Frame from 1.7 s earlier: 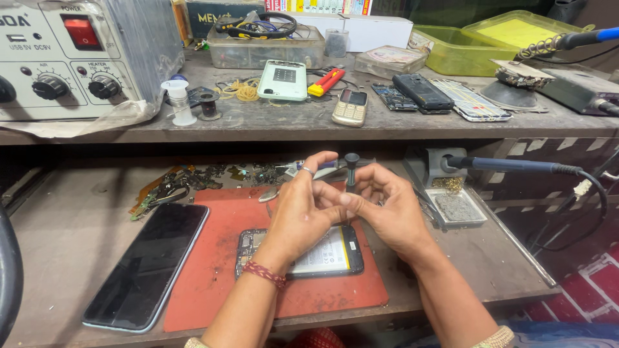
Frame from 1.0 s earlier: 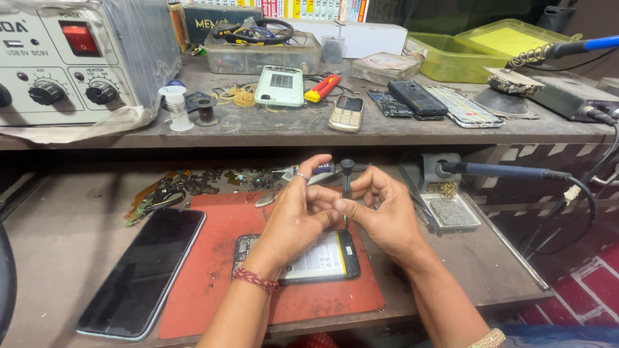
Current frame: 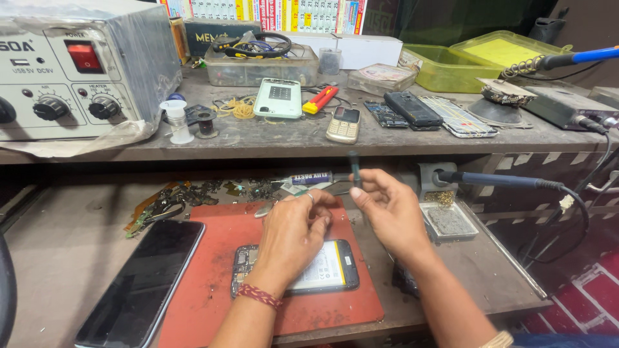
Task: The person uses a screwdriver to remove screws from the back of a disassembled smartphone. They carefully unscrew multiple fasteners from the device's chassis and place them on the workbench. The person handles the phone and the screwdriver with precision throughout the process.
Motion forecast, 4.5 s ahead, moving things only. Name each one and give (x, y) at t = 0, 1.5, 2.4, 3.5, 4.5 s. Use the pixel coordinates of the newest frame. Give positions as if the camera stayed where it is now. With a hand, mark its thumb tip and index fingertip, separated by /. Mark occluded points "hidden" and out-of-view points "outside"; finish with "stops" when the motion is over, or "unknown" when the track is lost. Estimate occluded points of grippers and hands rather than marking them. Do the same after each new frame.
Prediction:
black and blue precision screwdriver: (357, 182) (356, 217) (355, 219) (353, 190) (359, 233)
left hand: (325, 219)/(333, 202) (315, 206)/(318, 198) (314, 206)/(318, 198) (332, 209)/(331, 200) (335, 259)/(326, 241)
right hand: (352, 193)/(351, 179) (365, 232)/(360, 216) (362, 232)/(364, 221) (343, 204)/(340, 205) (358, 254)/(356, 240)

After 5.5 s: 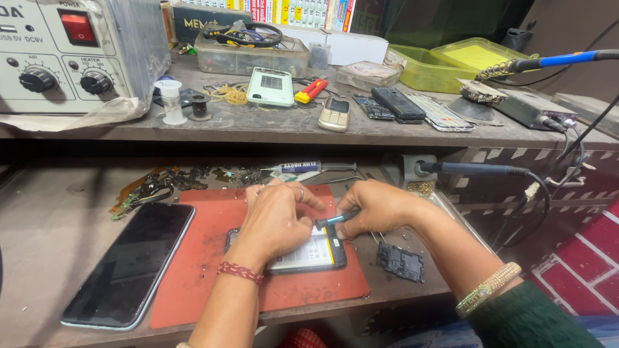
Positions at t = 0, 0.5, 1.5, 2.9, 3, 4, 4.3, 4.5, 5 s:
black and blue precision screwdriver: (342, 217) (343, 213) (350, 193) (345, 196) (345, 197) (342, 203) stops
left hand: (305, 223)/(321, 213) (305, 215)/(317, 200) (322, 237)/(314, 227) (356, 192)/(347, 182) (353, 191)/(347, 179) (350, 200)/(359, 185) (358, 190)/(353, 172) (347, 193)/(358, 179) (352, 190)/(358, 177)
right hand: (346, 238)/(337, 228) (345, 239)/(340, 224) (338, 203)/(336, 199) (330, 211)/(333, 201) (334, 213)/(334, 206) (341, 221)/(336, 211) (339, 220)/(337, 202) (340, 223)/(329, 211) (338, 227)/(332, 212)

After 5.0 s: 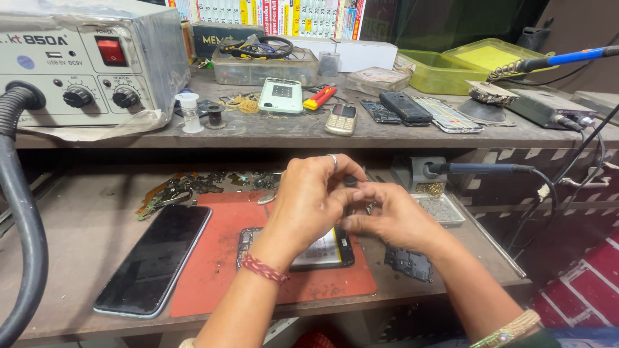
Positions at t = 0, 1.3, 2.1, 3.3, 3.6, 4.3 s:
black and blue precision screwdriver: (348, 202) (351, 204) (384, 179) (379, 203) (368, 175) (335, 170)
opened smartphone with exposed white battery: (298, 251) (298, 251) (312, 246) (282, 239) stops
left hand: (354, 189)/(360, 176) (352, 200)/(370, 185) (323, 272)/(335, 218) (313, 211)/(316, 187) (299, 185)/(301, 180) (289, 218)/(297, 213)
right hand: (343, 226)/(338, 211) (348, 224)/(344, 215) (373, 187)/(389, 192) (380, 230)/(375, 215) (364, 186)/(361, 182) (335, 179)/(329, 181)

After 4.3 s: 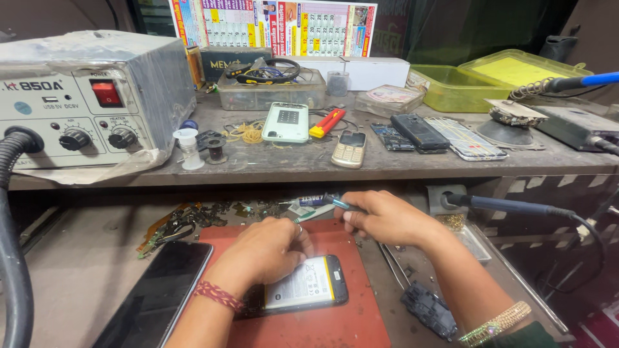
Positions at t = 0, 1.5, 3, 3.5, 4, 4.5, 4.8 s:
black and blue precision screwdriver: (347, 207) (309, 239) (335, 212) (354, 207) (355, 204) (350, 209) (351, 205)
opened smartphone with exposed white battery: (288, 288) (289, 287) (280, 261) (279, 288) stops
white and green toothbrush: (309, 216) (309, 216) (309, 216) (309, 216) (309, 216) (307, 218) (296, 221)
left hand: (298, 260)/(306, 254) (260, 299)/(266, 268) (274, 288)/(276, 218) (276, 312)/(286, 260) (292, 225)/(296, 215) (285, 232)/(286, 222) (255, 227)/(261, 221)
right hand: (347, 217)/(342, 218) (305, 260)/(290, 236) (339, 213)/(331, 211) (356, 216)/(351, 209) (359, 212)/(356, 210) (356, 215)/(351, 213) (355, 209)/(351, 209)

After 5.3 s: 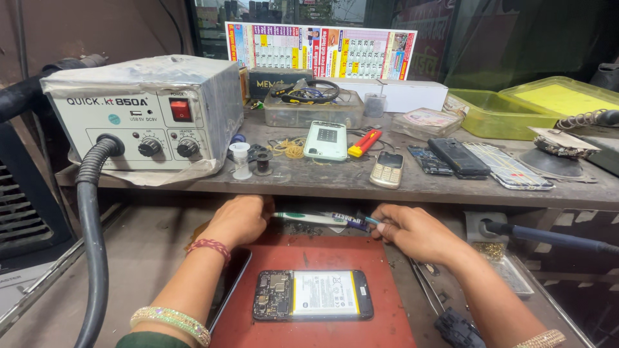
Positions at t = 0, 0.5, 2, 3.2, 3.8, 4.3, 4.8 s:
black and blue precision screwdriver: (374, 222) (367, 220) (363, 227) (412, 232) (418, 236) (429, 229) (417, 229)
white and green toothbrush: (302, 217) (327, 250) stops
flux paste syringe: (350, 220) (348, 220) (332, 226) (323, 227) stops
dark metal tweezers: (426, 285) (426, 285) (426, 285) (426, 285) (426, 285) (430, 258) (401, 239)
left hand: (263, 217)/(269, 211) (277, 232)/(284, 228) (288, 227)/(300, 221) (346, 243)/(359, 237) (367, 258)/(374, 249) (379, 258)/(383, 258) (402, 237)/(397, 228)
right hand: (379, 227)/(375, 228) (371, 224)/(366, 218) (370, 231)/(368, 226) (406, 250)/(411, 234) (419, 251)/(419, 237) (426, 248)/(425, 234) (410, 250)/(404, 236)

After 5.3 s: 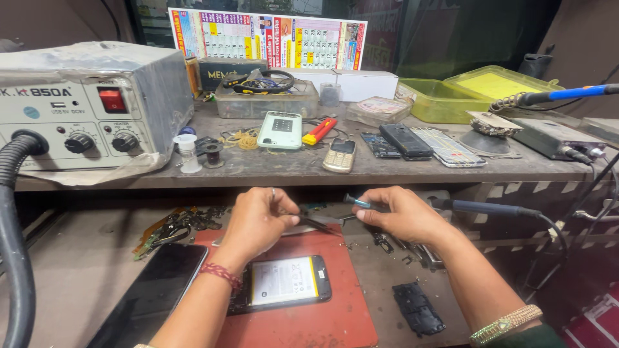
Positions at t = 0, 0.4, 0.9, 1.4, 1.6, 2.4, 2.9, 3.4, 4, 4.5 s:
black and blue precision screwdriver: (368, 205) (371, 208) (400, 214) (423, 232) (424, 233) (428, 234) (396, 232) (369, 236) (376, 237) (412, 233)
dark metal tweezers: (311, 223) (296, 240) (290, 242) stops
left hand: (294, 219)/(291, 213) (270, 238)/(275, 236) (362, 245)/(367, 241) (400, 263)/(408, 267) (399, 261)/(406, 267) (409, 267)/(410, 270) (343, 266)/(346, 267) (329, 274)/(331, 278) (332, 275)/(337, 274) (401, 271)/(402, 269)
right hand: (358, 216)/(360, 216) (369, 215)/(369, 216) (397, 222)/(400, 224) (420, 241)/(421, 241) (422, 242)/(422, 242) (426, 242)/(425, 244) (396, 240)/(394, 243) (368, 245)/(369, 245) (376, 246)/(376, 244) (411, 243)/(410, 243)

